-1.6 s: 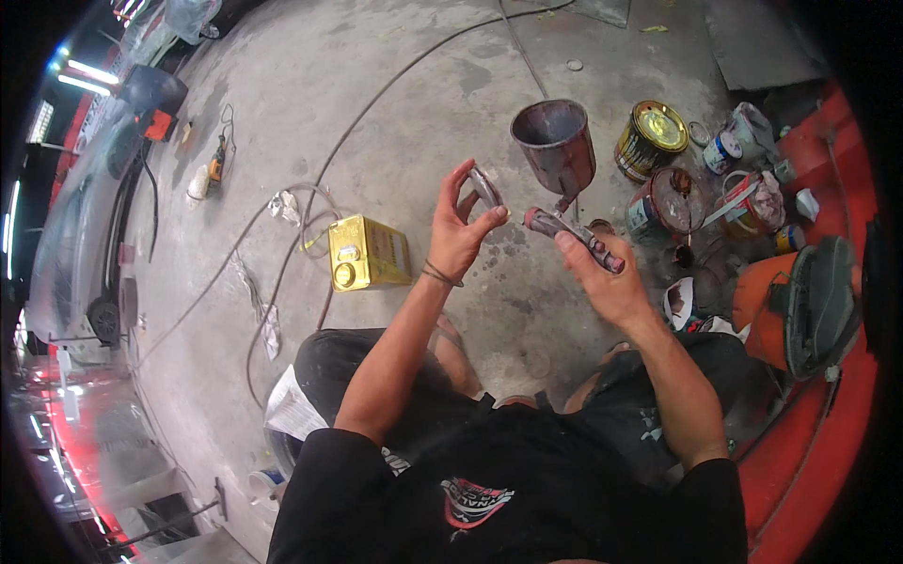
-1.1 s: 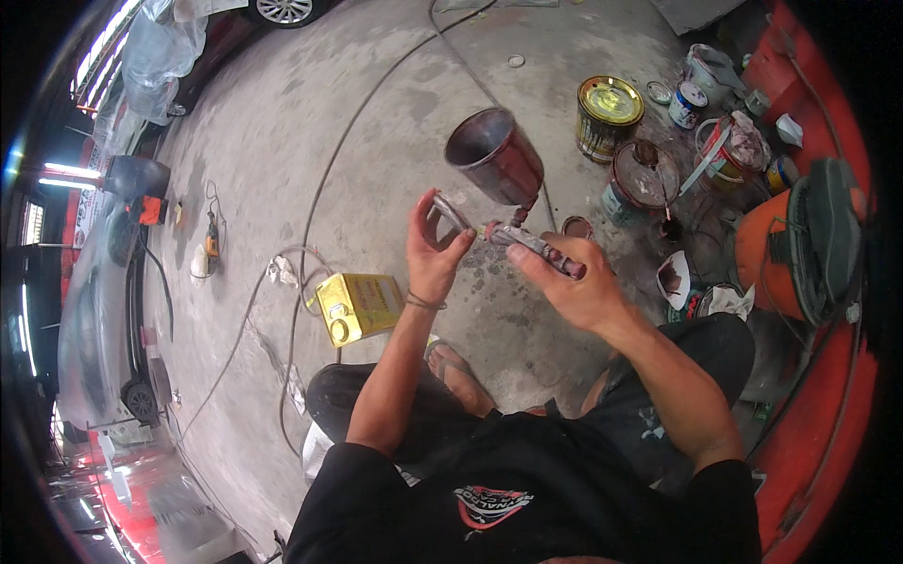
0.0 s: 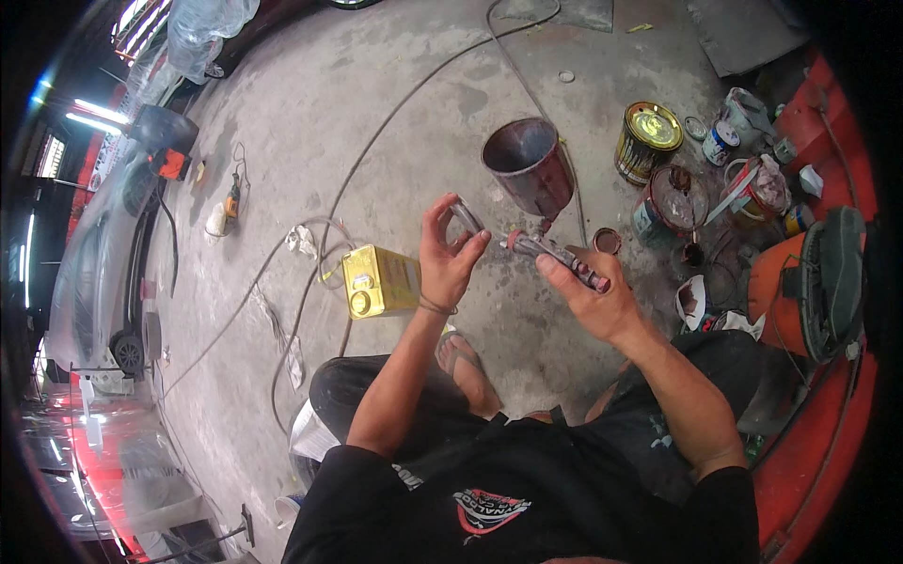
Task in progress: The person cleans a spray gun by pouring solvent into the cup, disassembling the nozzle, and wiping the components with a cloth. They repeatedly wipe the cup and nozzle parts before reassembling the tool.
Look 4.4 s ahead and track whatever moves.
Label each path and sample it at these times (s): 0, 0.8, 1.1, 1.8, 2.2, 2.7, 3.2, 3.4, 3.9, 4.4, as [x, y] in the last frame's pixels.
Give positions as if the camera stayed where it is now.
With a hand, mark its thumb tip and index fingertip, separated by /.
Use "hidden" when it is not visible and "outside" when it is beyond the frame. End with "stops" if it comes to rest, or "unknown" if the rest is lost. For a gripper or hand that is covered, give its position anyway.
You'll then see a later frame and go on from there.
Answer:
metal spray gun with paint cup: [543, 224] [578, 191] [569, 188] [548, 200] [552, 205] [568, 220] [527, 240] [532, 232] [535, 249] [461, 244]
round metal cup lid: [467, 217] [496, 194] [491, 198] [479, 200] [480, 200] [488, 195] [462, 204] [459, 208] [470, 216] [428, 222]
left hand: [487, 237]/[453, 197] [515, 213]/[483, 170] [510, 218]/[477, 172] [500, 220]/[467, 178] [500, 225]/[471, 182] [501, 219]/[473, 168] [429, 188]/[472, 180] [428, 191]/[476, 185] [480, 246]/[465, 189] [438, 249]/[422, 197]
right hand: [545, 264]/[557, 278] [571, 239]/[585, 259] [563, 241]/[579, 262] [549, 240]/[560, 260] [551, 254]/[563, 264] [562, 276]/[573, 283] [535, 296]/[548, 300] [538, 283]/[549, 289] [524, 304]/[540, 301] [482, 300]/[497, 297]

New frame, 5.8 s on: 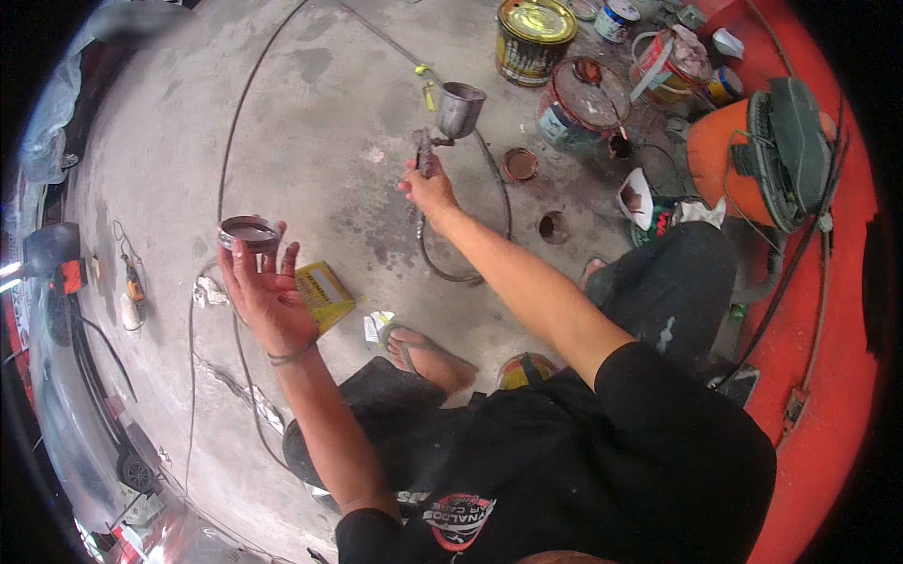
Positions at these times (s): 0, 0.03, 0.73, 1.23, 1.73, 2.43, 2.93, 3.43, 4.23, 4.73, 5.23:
metal spray gun with paint cup: [440, 134] [441, 133] [466, 144] [487, 105] [448, 94] stops
round metal cup lid: [248, 234] [248, 233] [268, 227] [269, 235] [263, 229] [310, 190] [363, 197] [397, 263] [376, 195] [430, 214] [437, 245]
white wiping cloth: [701, 213] [701, 213] [701, 213] [701, 213] [701, 213] [685, 211] [726, 160] [554, 46] [399, 196] [452, 246] [466, 257]
left hand: [234, 248]/[238, 229] [235, 247]/[238, 228] [257, 237]/[251, 221] [256, 245]/[252, 229] [249, 243]/[250, 220] [301, 196]/[286, 170] [326, 214]/[352, 179] [325, 280]/[392, 197] [336, 220]/[363, 158] [412, 240]/[412, 187] [421, 259]/[420, 198]
right hand: [407, 166]/[412, 162] [408, 160]/[413, 156] [425, 163]/[442, 166] [452, 111]/[473, 112] [467, 177]/[471, 169] [683, 234]/[686, 213] [781, 146]/[761, 120] outside [427, 250]/[395, 174] [485, 272]/[445, 231] [489, 267]/[436, 243]

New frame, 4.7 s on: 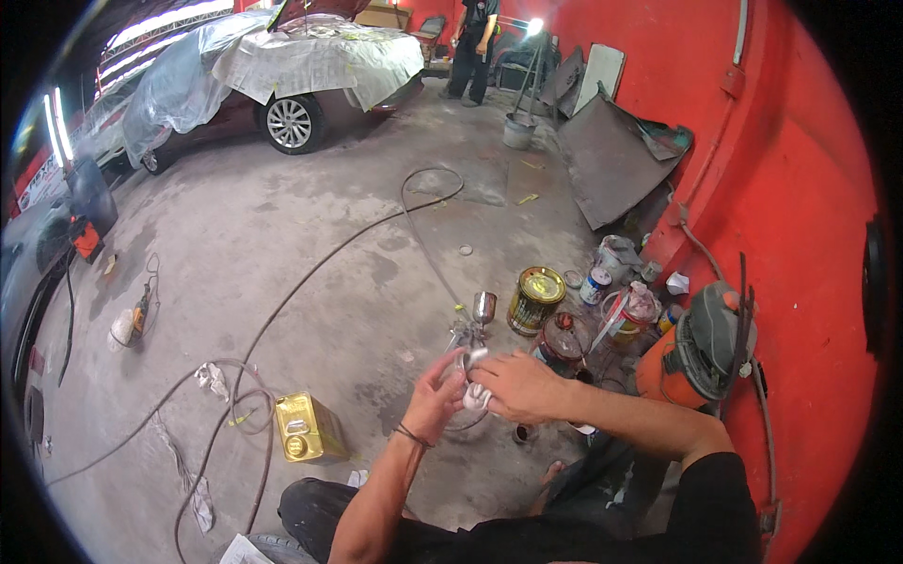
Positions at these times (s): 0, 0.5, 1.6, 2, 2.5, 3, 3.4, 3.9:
round metal cup lid: [471, 368] [471, 384] [396, 342] [395, 344] [404, 352] [431, 340] [420, 350] hidden
white wiping cloth: [477, 391] [482, 396] [451, 319] [398, 337] [394, 311] [444, 299] [489, 337] [457, 376]
left hand: [461, 376]/[463, 355] [465, 384]/[467, 361] [362, 331]/[394, 309] [362, 328]/[401, 301] [362, 331]/[409, 306] [388, 311]/[425, 305] [370, 318]/[412, 305] [410, 310]/[446, 316]
right hand: [495, 404]/[478, 377] [498, 400]/[477, 375] [432, 328]/[445, 299] [394, 317]/[386, 294] [384, 309]/[383, 291] [450, 289]/[450, 289] [510, 299]/[488, 304] [457, 350]/[454, 349]

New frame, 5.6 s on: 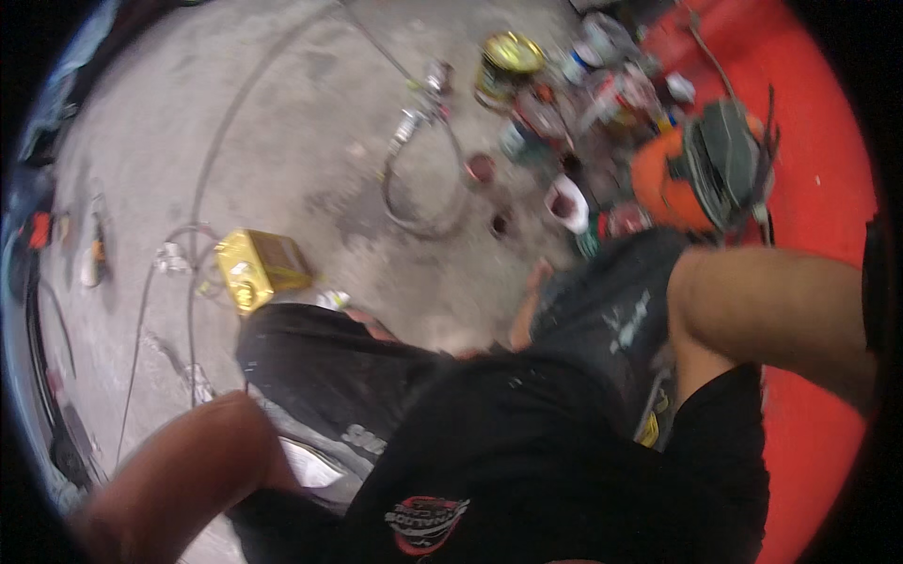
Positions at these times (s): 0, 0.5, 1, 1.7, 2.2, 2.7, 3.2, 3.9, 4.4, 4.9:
round metal cup lid: hidden hidden hidden hidden [499, 175] [540, 120] stops
white wiping cloth: hidden hidden hidden [481, 182] [699, 102] [688, 115] [546, 75] [244, 187] [201, 207] [161, 229]

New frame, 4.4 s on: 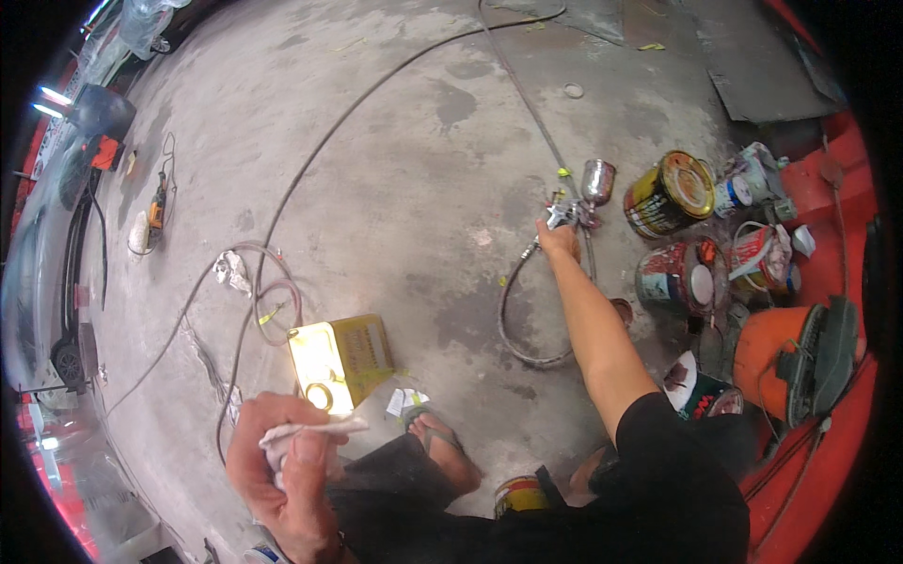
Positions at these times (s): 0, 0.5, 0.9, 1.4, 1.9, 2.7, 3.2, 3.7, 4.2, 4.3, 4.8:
metal spray gun with paint cup: [578, 206] [578, 205] [486, 240] [441, 353] [458, 425] [427, 383] [396, 422] [419, 411] [434, 407] [434, 405] [447, 396]
white wiping cloth: [299, 444] [221, 405] [197, 441] hidden hidden hidden [170, 484] [222, 419] [254, 427] [257, 427] [228, 403]
yellow rectangular thinner can: [341, 362] [341, 362] [341, 362] [341, 362] [334, 341] [280, 494] [253, 512] [276, 476] [309, 482] [308, 482] [311, 444]
left hand: [306, 430]/[307, 415] [202, 384]/[201, 353] [185, 424]/[182, 400] [335, 385]/[294, 379] [359, 358]/[309, 359] [235, 513]/[203, 367] [267, 521]/[266, 366] [328, 513]/[379, 323] [375, 530]/[444, 319] [372, 531]/[442, 320] [324, 472]/[390, 307]
right hand: [543, 225]/[569, 234] [539, 216]/[552, 222] [467, 300]/[476, 290] [433, 389]/[438, 384] [429, 445]/[444, 421] [436, 426]/[441, 389] [434, 444]/[418, 411] [440, 440]/[433, 403] [444, 437]/[445, 402] [441, 436]/[442, 402] [453, 434]/[454, 397]

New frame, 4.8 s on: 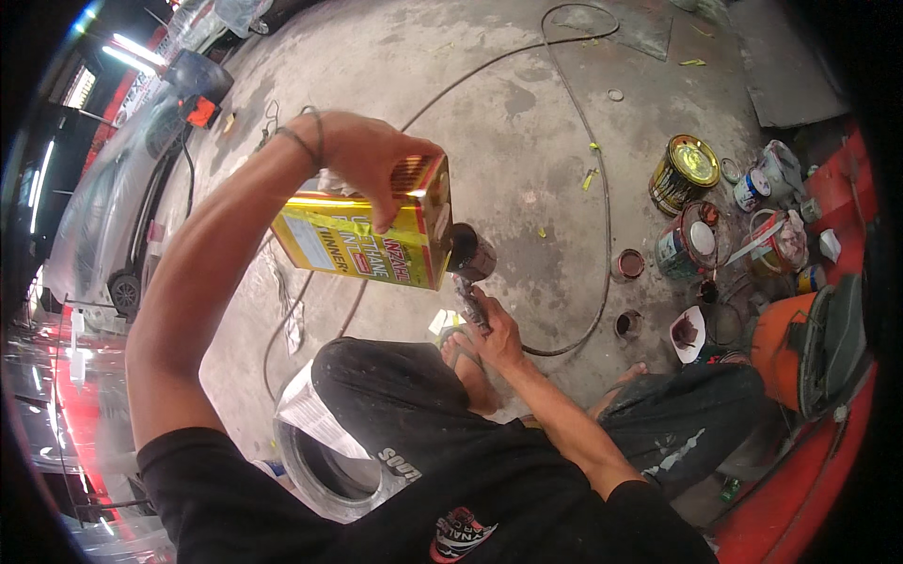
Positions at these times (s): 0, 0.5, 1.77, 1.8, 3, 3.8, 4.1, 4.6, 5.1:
metal spray gun with paint cup: [470, 279] [496, 272] [457, 171] [458, 170] [459, 171] [503, 222] [505, 234] [514, 246] [504, 220]
white wiping cloth: [336, 180] hidden [449, 275] [453, 273] [599, 249] [593, 157] [513, 212] [557, 263] [534, 173]
yellow rectangular thinner can: [370, 226] [398, 243] [394, 253] stops
left hand: [373, 229]/[432, 158] [375, 279]/[369, 217] [459, 194]/[475, 200] [459, 192]/[475, 198] [460, 205]/[471, 203] [488, 251]/[495, 252] [480, 254]/[482, 259] [480, 258]/[486, 264] [483, 240]/[491, 251]
right hand: [472, 325]/[476, 287] [486, 310]/[495, 283] [446, 231]/[463, 186] [448, 229]/[464, 184] [628, 234]/[597, 206] [587, 157]/[595, 131] [506, 294]/[519, 236] [563, 276]/[549, 251] [540, 188]/[557, 170]

